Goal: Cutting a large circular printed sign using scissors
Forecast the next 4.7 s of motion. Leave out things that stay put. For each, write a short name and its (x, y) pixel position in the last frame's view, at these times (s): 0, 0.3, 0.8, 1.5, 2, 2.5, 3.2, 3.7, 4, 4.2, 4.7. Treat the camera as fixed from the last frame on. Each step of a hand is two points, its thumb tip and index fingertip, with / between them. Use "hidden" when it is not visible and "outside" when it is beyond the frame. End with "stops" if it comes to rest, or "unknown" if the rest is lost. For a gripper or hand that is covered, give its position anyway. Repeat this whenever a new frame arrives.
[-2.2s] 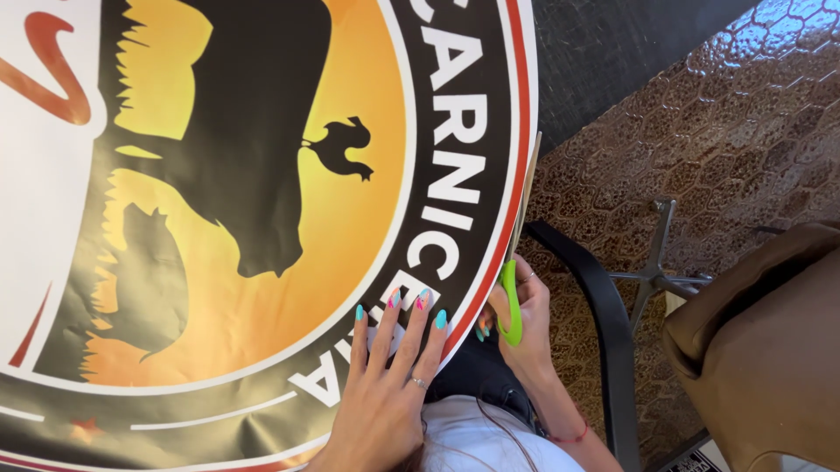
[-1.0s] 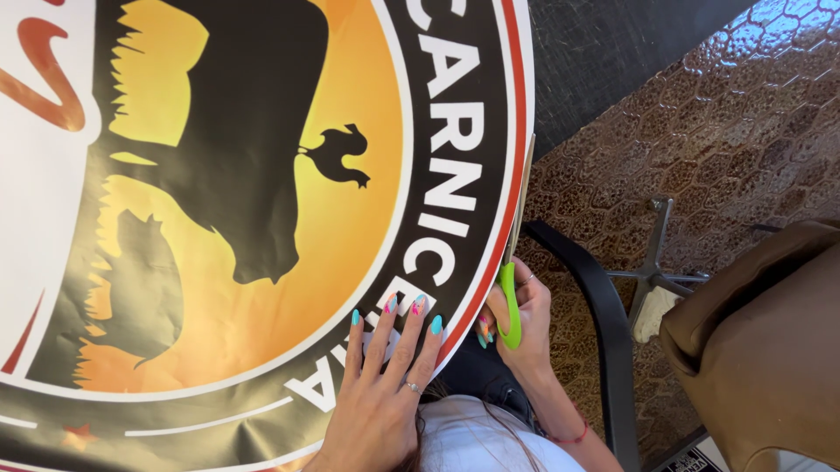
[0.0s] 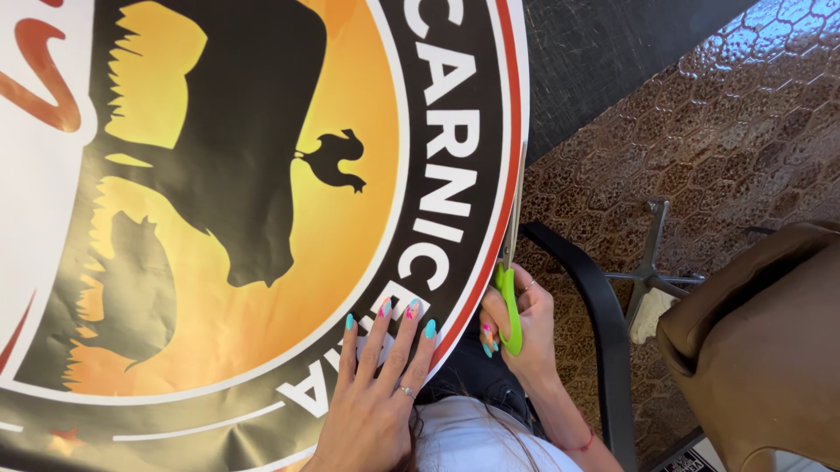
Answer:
large circular printed sign: (239, 223) (236, 229) (220, 239) (206, 247) (209, 243) (210, 243) stops
green-handled scissors: (507, 265) (501, 275) (501, 262) (494, 269) (493, 270) (495, 269) (499, 253) (495, 252) (495, 255) (493, 257) (492, 264)
left hand: (394, 384)/(432, 333) (390, 391)/(421, 349) (392, 413)/(404, 375) (388, 415)/(395, 379) (387, 413)/(393, 379) (388, 410)/(394, 376) (362, 426)/(383, 394) (358, 427)/(378, 396) (353, 427)/(376, 398) stops

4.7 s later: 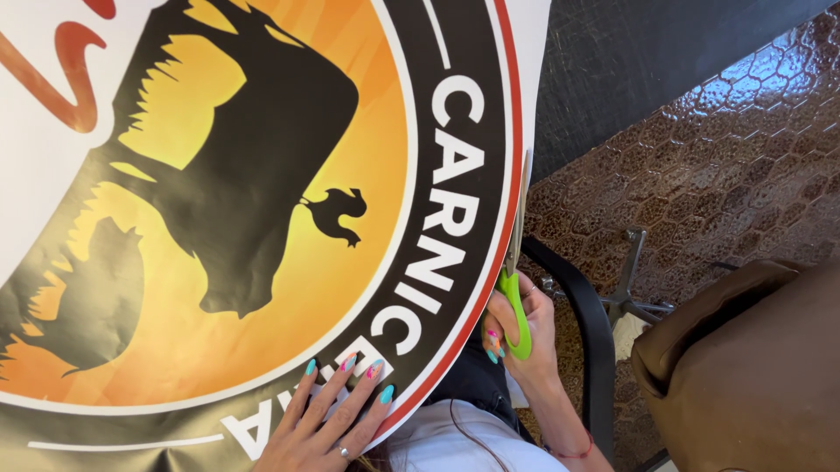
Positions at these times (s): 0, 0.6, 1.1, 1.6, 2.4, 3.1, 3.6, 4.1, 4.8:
large circular printed sign: (239, 229) (238, 228) hidden hidden (269, 198) (244, 229) (239, 230) (257, 200) (261, 212)
green-handled scissors: (509, 270) (511, 272) (509, 277) (508, 284) (511, 276) (503, 250) (502, 249) (506, 287) (519, 273)
right hand: (490, 288)/(481, 279) (491, 290)/(485, 283) (494, 293)/(490, 303) (481, 307)/(479, 297) (479, 292)/(483, 287) (475, 272)/(475, 275) (473, 272)/(475, 274) (480, 297)/(472, 290) (490, 297)/(489, 278)

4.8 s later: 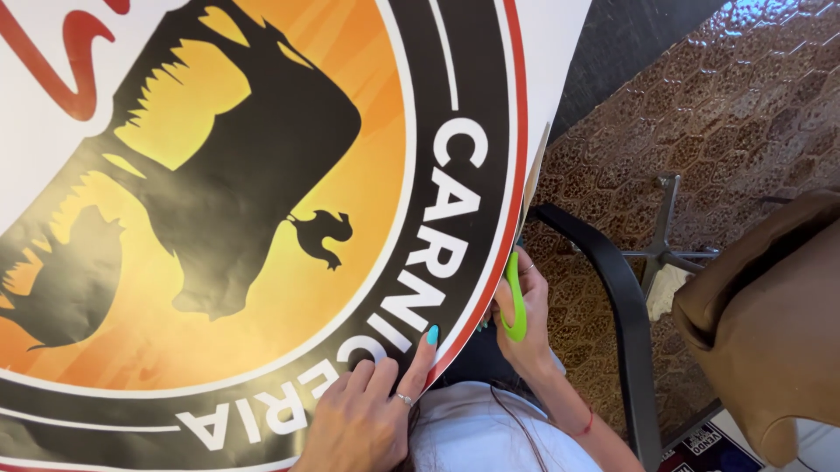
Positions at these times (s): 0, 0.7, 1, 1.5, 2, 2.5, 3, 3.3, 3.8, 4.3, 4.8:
green-handled scissors: (516, 246) (514, 250) (513, 253) (510, 256) (508, 259) (506, 263) (504, 250) (505, 252) stops
left hand: (396, 382)/(427, 337) (392, 385)/(425, 338) (389, 386)/(422, 337) (377, 390)/(419, 340) (373, 390)/(414, 343) (366, 388)/(410, 341) (359, 411)/(396, 359) (366, 411)/(394, 361) (365, 412)/(393, 360) (360, 409)/(392, 360) (372, 429)/(389, 376)
right hand: (487, 275)/(488, 255) (496, 282)/(484, 263) (490, 279)/(482, 273) (484, 278)/(481, 279) (486, 281)/(477, 276) (483, 283)/(475, 269) (478, 276)/(475, 263) (479, 277)/(474, 269) (479, 275)/(474, 274) (482, 276)/(474, 265) (482, 283)/(482, 278)

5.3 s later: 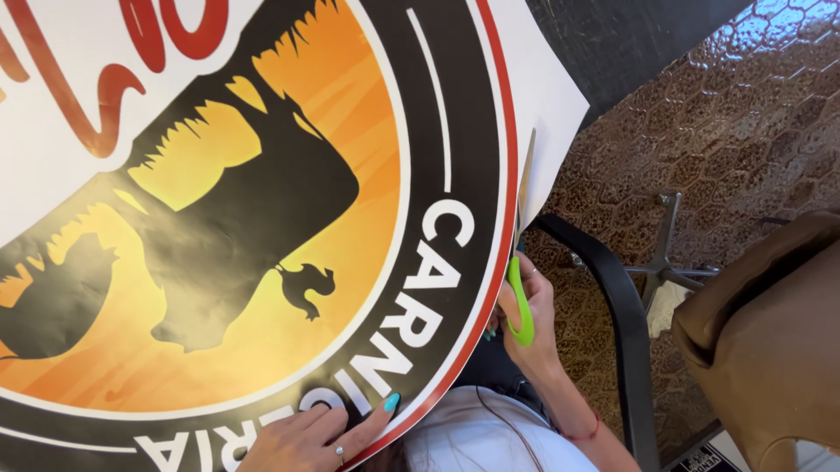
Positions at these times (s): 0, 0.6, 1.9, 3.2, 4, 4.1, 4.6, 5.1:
large circular printed sign: (247, 232) (246, 239) (249, 227) (242, 242) (236, 227) (229, 221) (217, 208) (215, 207)
green-handled scissors: (514, 252) (512, 260) (512, 271) (503, 264) (526, 305) (524, 342) (570, 373) (748, 397)
thin white offcut strip: hidden hidden hidden hidden (551, 292) (523, 291) (510, 314) hidden
left hand: (379, 467)/(383, 404) (371, 469)/(379, 412) (354, 466)/(363, 405) (393, 402)/(422, 347) (395, 407)/(404, 333) (363, 395)/(390, 322) (358, 374)/(389, 310) (369, 362)/(398, 299)
right hand: (491, 277)/(488, 268) (493, 286)/(485, 268) (489, 293)/(485, 289) (481, 290)/(475, 282) (516, 354)/(485, 305) (530, 397)/(493, 342) (607, 433)/(548, 389) outside/(733, 307)

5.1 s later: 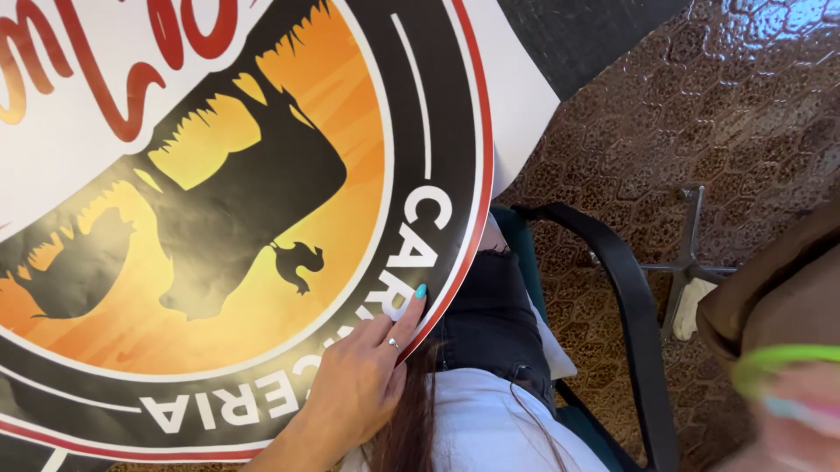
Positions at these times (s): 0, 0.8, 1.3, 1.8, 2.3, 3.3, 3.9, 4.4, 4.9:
large circular printed sign: (236, 218) (256, 244) (268, 256) (274, 266) (273, 263) (280, 263) (281, 265) (283, 273) (289, 278)
green-handled scissors: (785, 367) (531, 251) (536, 238) (543, 241) (542, 238) (547, 238) (547, 241) (549, 248) (555, 229)
left hand: (392, 360)/(416, 296) (406, 418)/(438, 351) (422, 430)/(451, 363) (431, 435)/(457, 368) (425, 420)/(453, 359) (433, 422)/(457, 357) (438, 433)/(456, 359) (442, 443)/(457, 365) (438, 448)/(460, 394)
right hand: outside/(761, 274) (512, 289)/(498, 257) (522, 278)/(509, 236) (522, 276)/(514, 245) (521, 267)/(514, 248) (525, 266)/(519, 268) (526, 269)/(520, 268) (528, 279)/(521, 270) (535, 261)/(528, 251)

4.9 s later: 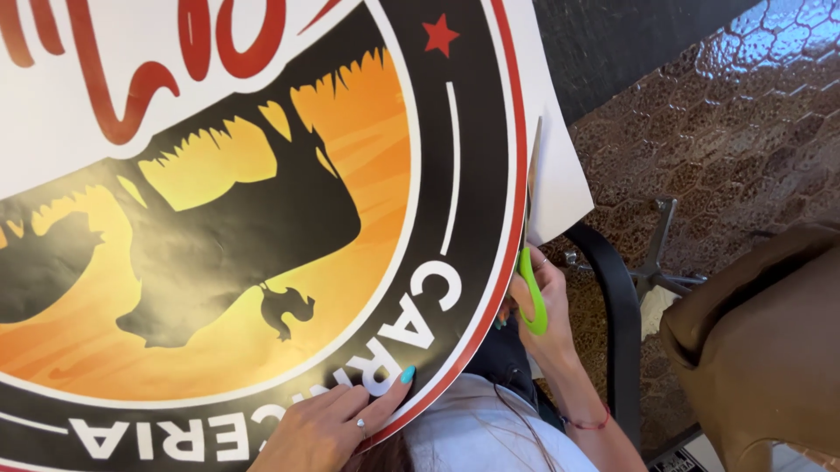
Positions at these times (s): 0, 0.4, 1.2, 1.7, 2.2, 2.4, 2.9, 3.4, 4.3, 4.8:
large circular printed sign: (252, 231) (246, 221) (248, 222) (246, 223) (244, 219) (245, 218) (249, 217) (251, 212) stops
left hand: (369, 425)/(401, 378) (329, 430)/(393, 377) (335, 433)/(388, 376) (321, 432)/(385, 376) (342, 431)/(384, 380) (347, 436)/(380, 386) (363, 469)/(379, 395) (360, 457)/(375, 395) (354, 450)/(375, 396) (350, 448)/(374, 397)
right hand: (501, 267)/(496, 256) (499, 272)/(492, 262) (495, 275)/(490, 273) (493, 277)/(493, 280) (490, 278)/(489, 272) (504, 270)/(495, 252) (503, 264)/(495, 245) (508, 266)/(500, 238) (509, 261)/(496, 249) (508, 261)/(497, 251)

